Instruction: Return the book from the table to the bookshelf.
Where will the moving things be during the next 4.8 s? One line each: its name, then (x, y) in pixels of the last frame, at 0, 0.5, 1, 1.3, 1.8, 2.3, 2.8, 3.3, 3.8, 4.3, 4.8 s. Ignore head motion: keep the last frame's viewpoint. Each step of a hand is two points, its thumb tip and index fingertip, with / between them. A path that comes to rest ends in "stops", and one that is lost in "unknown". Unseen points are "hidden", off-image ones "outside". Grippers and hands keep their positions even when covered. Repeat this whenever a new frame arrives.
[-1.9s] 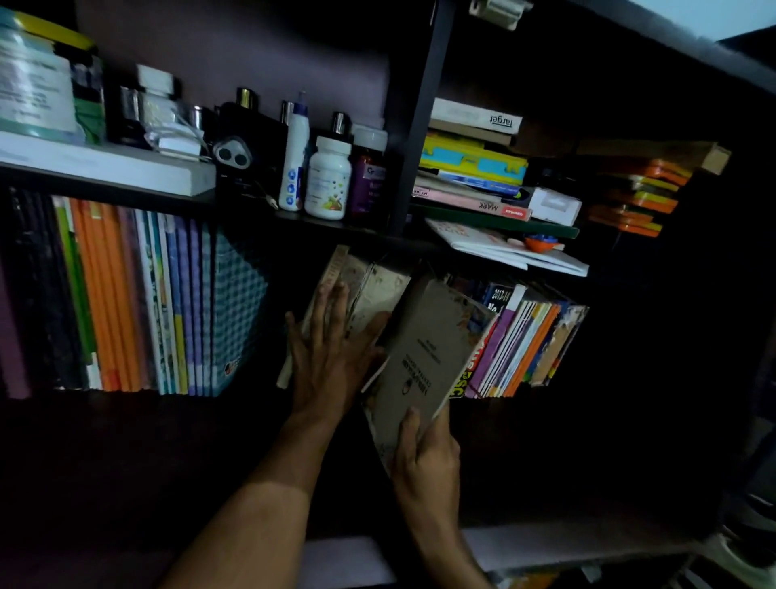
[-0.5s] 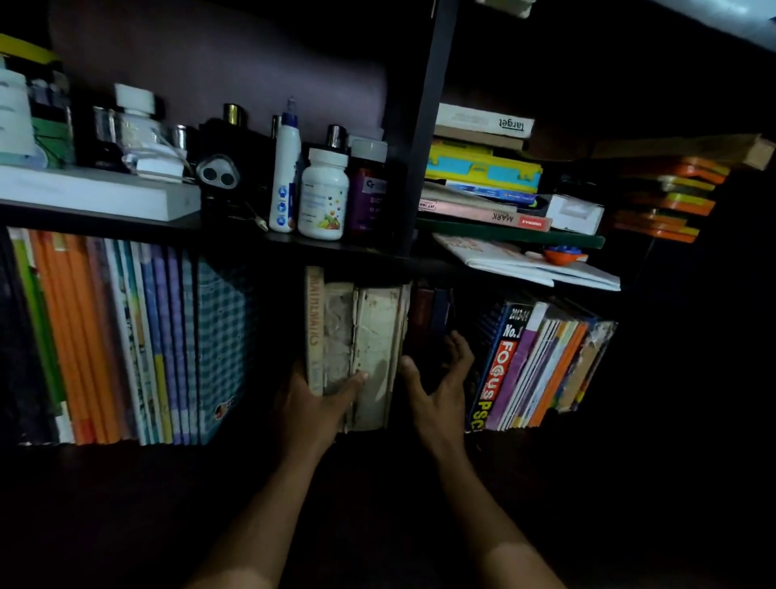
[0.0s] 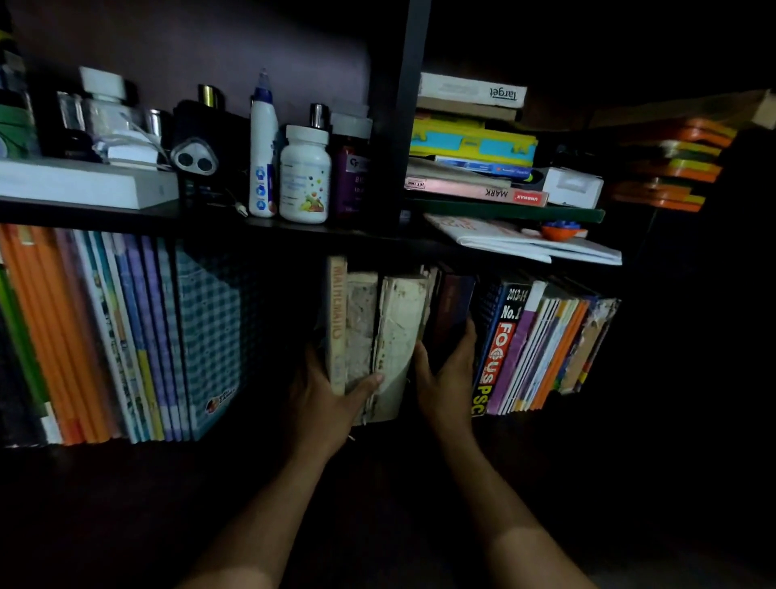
brown hardcover diary: (451, 318) (460, 317) (468, 317) (453, 345) hidden hidden hidden hidden hidden hidden hidden
bunch of worn old books: (376, 345) (383, 341) (393, 337) (387, 345) stops
left hand: (381, 373)/(318, 337) (379, 377)/(319, 335) (379, 372)/(340, 334) (327, 379)/(319, 358) (185, 410)/(85, 362) (183, 420)/(87, 357) (106, 424)/(44, 327) (145, 405)/(94, 319) (164, 413)/(145, 317) (198, 473)/(218, 376) outside
right hand: (417, 343)/(468, 316) (422, 340)/(476, 309) (416, 374)/(452, 321) (305, 427)/(312, 386) (163, 347)/(210, 303) (174, 346)/(198, 298) (140, 373)/(198, 308) (154, 388)/(209, 314) (240, 310)/(261, 305) (221, 417)/(213, 398) outside

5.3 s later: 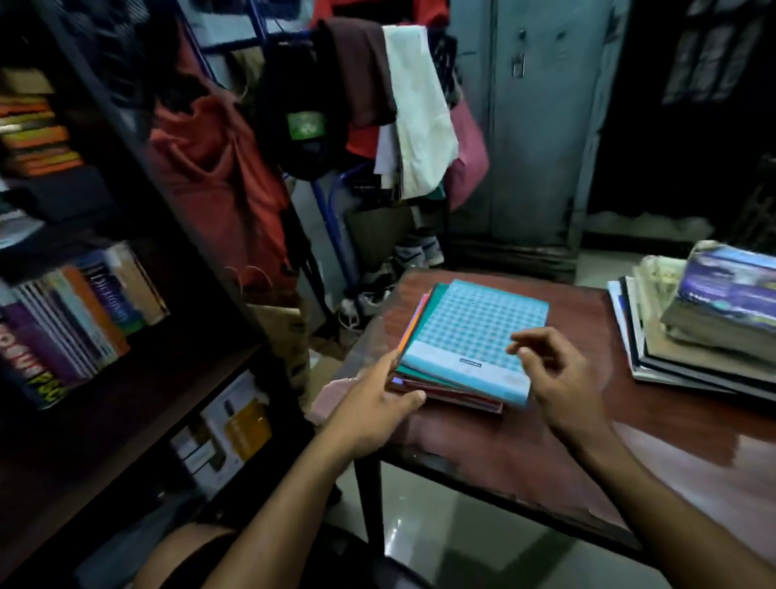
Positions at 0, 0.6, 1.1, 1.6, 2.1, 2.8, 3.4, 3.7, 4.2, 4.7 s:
blue checked notebook: (475, 338) (479, 333) (499, 356) (333, 370) outside outside outside outside outside outside
teal green notebook: (427, 318) (433, 301) (456, 409) (296, 482) outside outside outside outside stops
red ACC 2025 diary: (451, 396) (466, 400) (472, 430) (262, 563) outside outside outside outside stops
left hand: (415, 399)/(412, 362) (441, 347)/(421, 340) (459, 358)/(448, 367) (293, 427)/(276, 420) outside outside outside outside outside outside
right hand: (515, 352)/(511, 342) (495, 356)/(512, 339) (517, 384)/(531, 363) (373, 392)/(385, 351) outside (6, 560)/(10, 528) outside outside/(18, 558) outside/(25, 525) outside

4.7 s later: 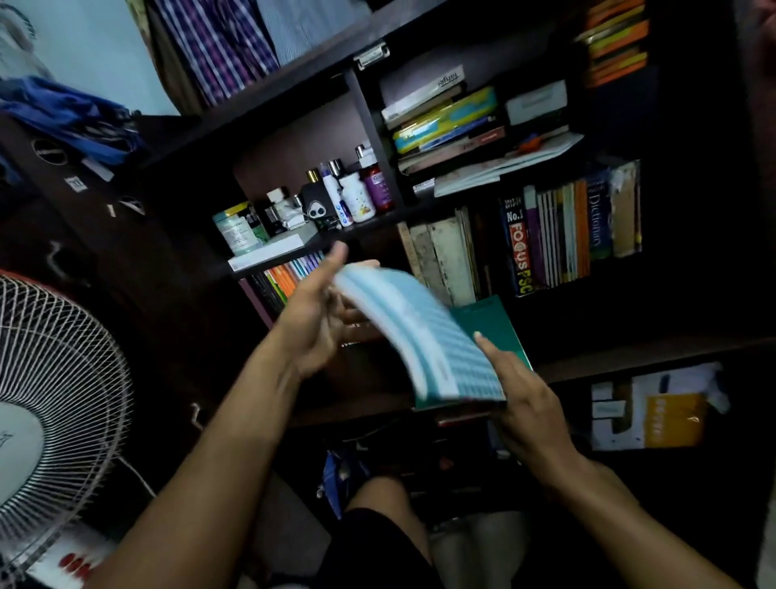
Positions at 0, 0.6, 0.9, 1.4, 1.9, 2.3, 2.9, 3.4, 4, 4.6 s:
blue checked notebook: (421, 336) (335, 293) (341, 320) (353, 296) (359, 287) (354, 288) (349, 284) stops
teal green notebook: (487, 334) (487, 334) (487, 334) (487, 334) (487, 334) (487, 334) (435, 358) (224, 369) (150, 336) (178, 331)
left hand: (357, 253)/(386, 271) (350, 342)/(341, 329) (339, 359)/(314, 331) (357, 328)/(341, 306) (362, 309)/(354, 321) (363, 308)/(351, 317) (413, 370)/(393, 364) (260, 387)/(237, 380) (257, 372)/(239, 367) (265, 368)/(257, 366)
right hand: (479, 385)/(473, 333) (459, 431)/(475, 395) (461, 421)/(480, 394) (465, 418)/(480, 385) (468, 422)/(473, 382) (468, 422)/(472, 379) (471, 428)/(467, 381) (405, 415)/(420, 405) (308, 351)/(298, 332) (315, 334)/(280, 314)

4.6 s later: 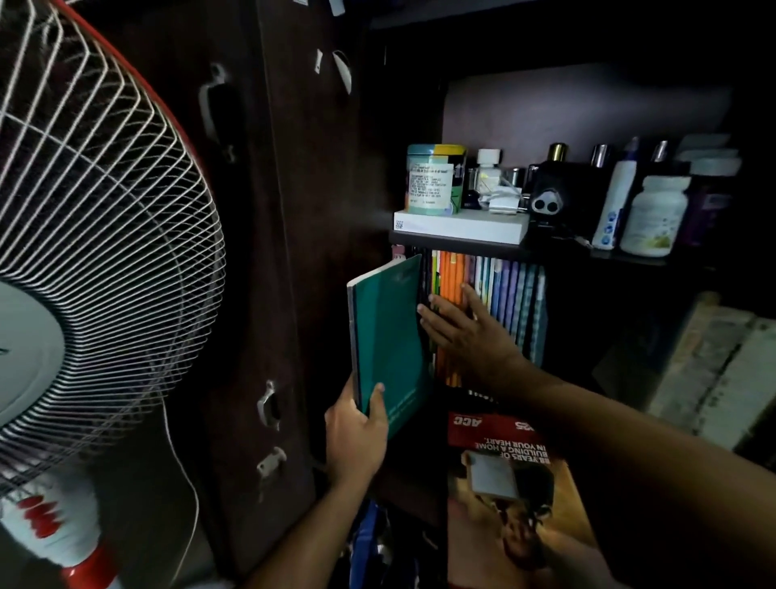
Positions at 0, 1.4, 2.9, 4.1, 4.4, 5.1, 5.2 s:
blue checked notebook: (537, 316) (537, 316) (537, 316) (537, 316) (537, 316) (577, 331) (585, 332)
teal green notebook: (389, 345) (385, 343) (402, 339) (439, 311) (430, 304) (458, 315) (465, 316)
bunch of colourful thin notebooks: (483, 304) (486, 312) (515, 332) (506, 329) (506, 329) (508, 329) (515, 330)
left hand: (377, 382)/(363, 367) (377, 384)/(369, 373) (406, 380)/(395, 377) (439, 342)/(428, 329) (435, 343)/(413, 321) (443, 318)/(432, 322) (450, 318)/(442, 320)
right hand: (449, 362)/(420, 313) (463, 347)/(443, 323) (437, 383)/(447, 357) (431, 386)/(424, 368) (461, 357)/(457, 350) (525, 377)/(560, 332) (523, 377)/(562, 334)

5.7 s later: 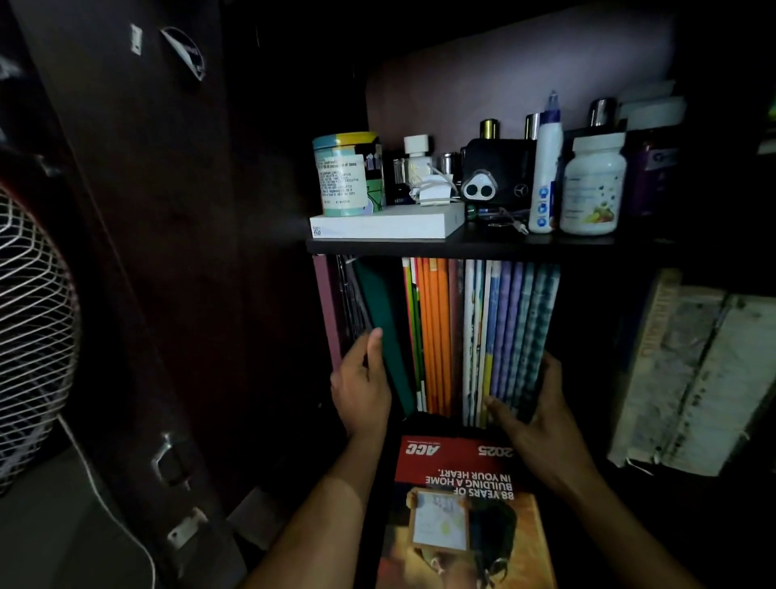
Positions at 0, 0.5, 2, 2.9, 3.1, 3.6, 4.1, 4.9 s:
blue checked notebook: (541, 338) (538, 336) (549, 382) stops
teal green notebook: (386, 330) (406, 317) (370, 330) stops
red ACC 2025 diary: (463, 520) (463, 520) outside outside outside outside outside outside
bunch of colourful thin notebooks: (469, 342) (471, 342) (420, 338) stops
left hand: (377, 335)/(387, 339) (410, 337)/(404, 314) (463, 487)/(420, 446) (667, 555)/(676, 505) outside/(711, 534) outside (752, 447)/outside outside
right hand: (485, 400)/(526, 343) (488, 399)/(526, 340) (572, 571)/(527, 503) outside outside outside outside outside

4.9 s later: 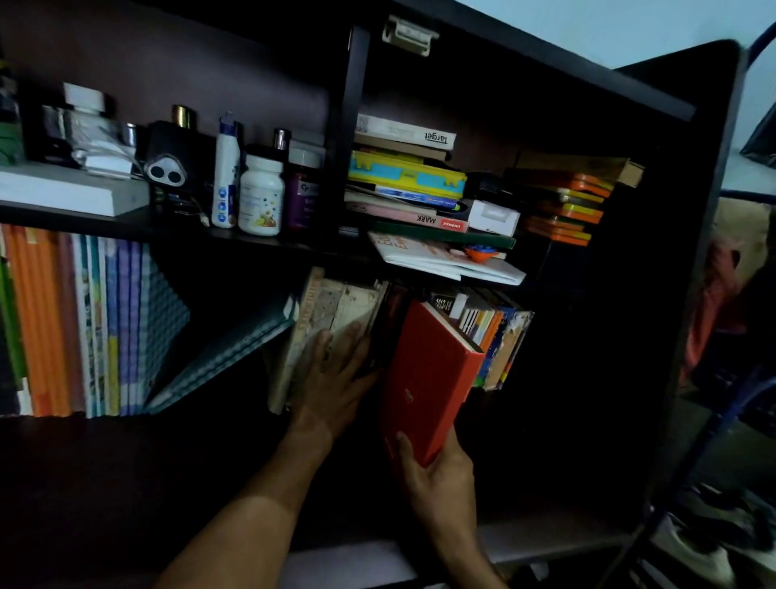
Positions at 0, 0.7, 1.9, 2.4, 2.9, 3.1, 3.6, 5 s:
red ACC 2025 diary: (430, 381) (402, 349) (395, 342) (391, 330) (394, 356) stops
bunch of worn old books: (327, 340) (297, 337) (329, 340) (328, 338) (329, 345) stops
left hand: (364, 385)/(381, 361) (352, 375)/(362, 353) (306, 343)/(255, 347) (309, 338)/(276, 350) (446, 514)/(400, 465) outside/(625, 572) outside outside
right hand: (398, 433)/(422, 402) (367, 395)/(396, 377) (372, 387)/(400, 339) (367, 388)/(396, 339) (431, 530)/(411, 483) outside outside outside/(284, 514)

